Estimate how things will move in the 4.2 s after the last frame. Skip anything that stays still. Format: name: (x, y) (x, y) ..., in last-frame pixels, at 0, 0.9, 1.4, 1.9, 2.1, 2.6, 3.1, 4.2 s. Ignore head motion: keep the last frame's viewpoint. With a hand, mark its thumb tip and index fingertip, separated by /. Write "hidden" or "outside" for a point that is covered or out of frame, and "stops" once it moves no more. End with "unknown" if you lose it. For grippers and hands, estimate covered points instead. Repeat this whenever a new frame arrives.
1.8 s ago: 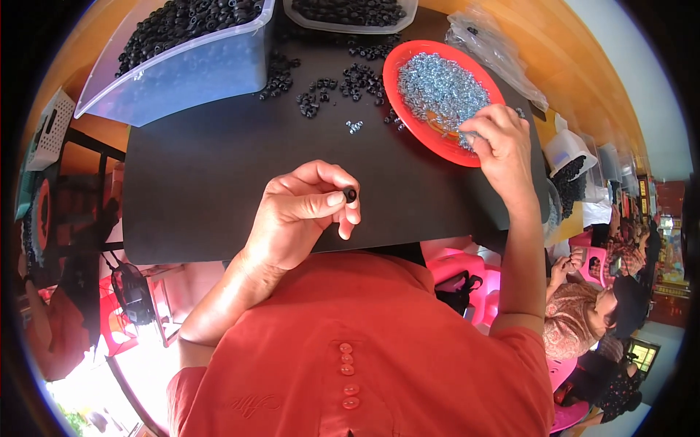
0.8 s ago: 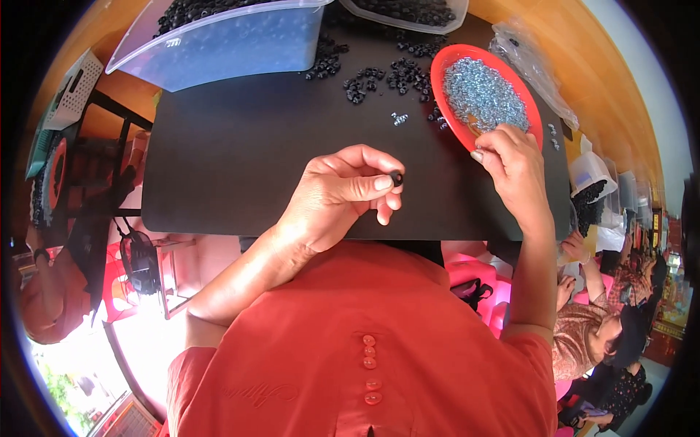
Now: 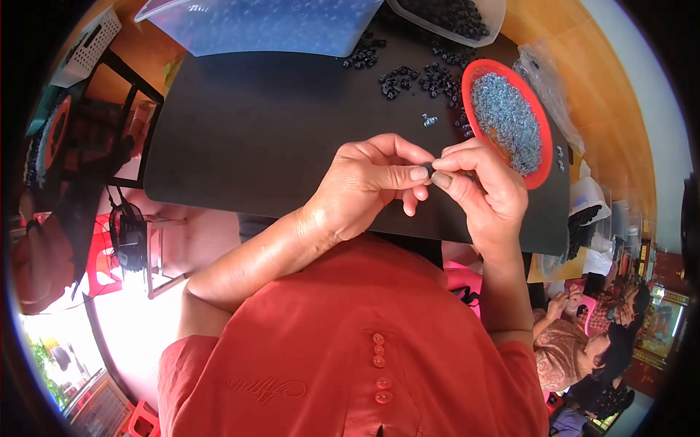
black plastic cap: (429, 172) (426, 167) (429, 170) (427, 166) (426, 164) (424, 159) (420, 153) (422, 162)
small black plastic insert: hidden hidden hidden hidden hidden (421, 85) (428, 149) (426, 157)
right hand: (437, 176)/(444, 168) (435, 161)/(435, 154) (448, 148)/(450, 141) (425, 87)/(422, 80) (419, 87)/(419, 79) (432, 92)/(431, 82) (437, 149)/(439, 141) (436, 161)/(435, 151)

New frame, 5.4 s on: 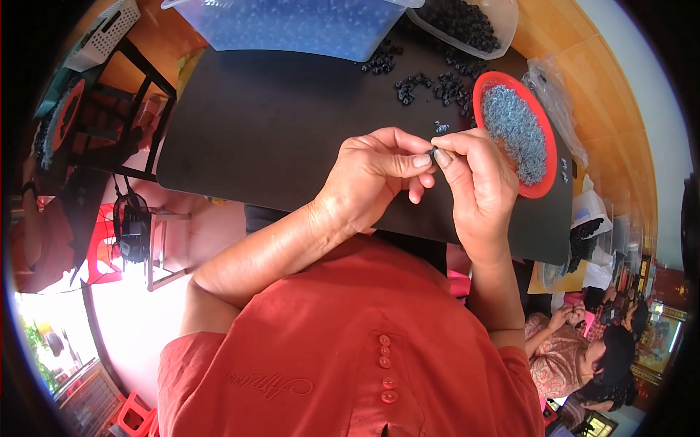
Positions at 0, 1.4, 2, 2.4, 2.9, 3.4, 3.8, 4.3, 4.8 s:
handful of small black plastic parts: hidden hidden hidden hidden hidden hidden (423, 1) (441, 34) (455, 69)
left hand: (423, 151)/(426, 152) (415, 151)/(422, 145) outside (423, 110)/(433, 98) (391, 107)/(395, 85) (401, 106)/(397, 86) (408, 107)/(402, 90) (408, 105)/(403, 88) (413, 112)/(403, 89)
right hand: (445, 151)/(445, 144) (430, 160)/(437, 147) (498, 149)/(508, 141) (505, 169)/(508, 162) (498, 143)/(503, 141) (450, 74)/(450, 61) (417, 7)/outside (440, 42)/(436, 24) (465, 66)/(462, 58)

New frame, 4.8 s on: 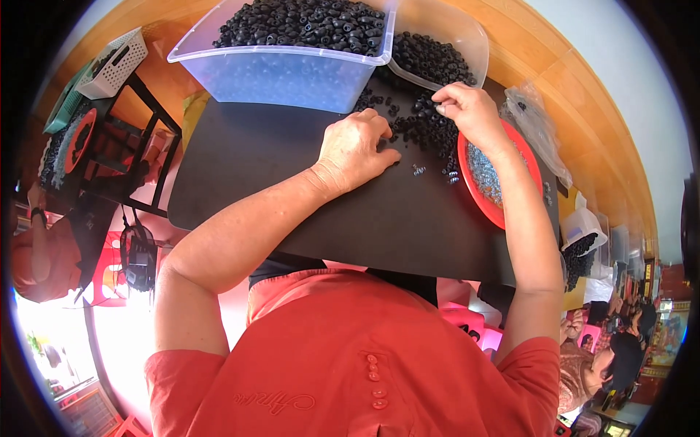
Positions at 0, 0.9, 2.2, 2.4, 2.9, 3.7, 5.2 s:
black plastic cap: hidden hidden (426, 182) (424, 191) (413, 195) (408, 203) (412, 201)
small tangled metal springs: (419, 169) (419, 169) (419, 169) (419, 169) (419, 169) (416, 170) (435, 154)
left hand: (393, 157)/(384, 136) (389, 147)/(380, 137) (416, 175)/(425, 182) (413, 179)/(423, 195) (405, 189)/(410, 195) (399, 198)/(404, 197) (400, 197)/(407, 199)
right hand: (441, 107)/(439, 98) (424, 126)/(418, 114) (436, 190)/(446, 176) (431, 198)/(436, 184) (463, 212)/(473, 204) (430, 170)/(428, 160) (445, 159)/(445, 158)

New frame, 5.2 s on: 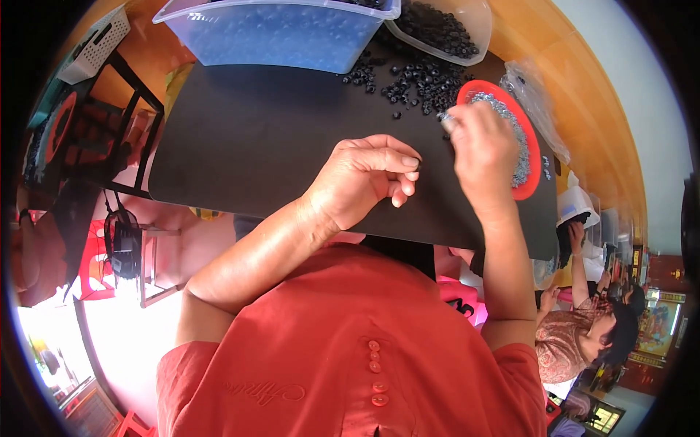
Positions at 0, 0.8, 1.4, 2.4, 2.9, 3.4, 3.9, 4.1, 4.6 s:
black plastic cap: (419, 164) (408, 156) (396, 149) (405, 152) (400, 166) (418, 137) (409, 135) stops
small tangled metal springs: (443, 117) (421, 182) hidden (451, 139) (447, 131) (459, 118) (445, 114) (442, 115) (440, 115)
left hand: (407, 159)/(413, 162) (394, 147)/(406, 153) (384, 140)/(397, 149) (393, 144)/(404, 151) (417, 138)/(424, 140) (440, 112)/(443, 123) (431, 108)/(432, 121) (432, 111)/(431, 125) (424, 109)/(426, 125)
right hand: (451, 124)/(450, 123) (435, 157)/(438, 146) (438, 153)/(442, 150) (460, 136)/(460, 119) (459, 123)/(461, 101) (468, 115)/(470, 97) (443, 121)/(444, 107) stops

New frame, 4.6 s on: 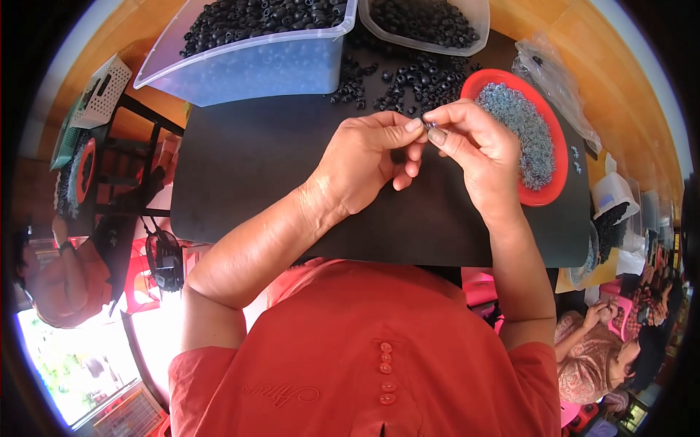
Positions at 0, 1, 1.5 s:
small tangled metal springs: (428, 126) (428, 139) (428, 145)
left hand: (413, 119)/(418, 136) (427, 134)/(426, 133) (429, 153)/(422, 139)
right hand: (434, 132)/(432, 118) (440, 136)/(440, 105) (439, 141)/(436, 115)

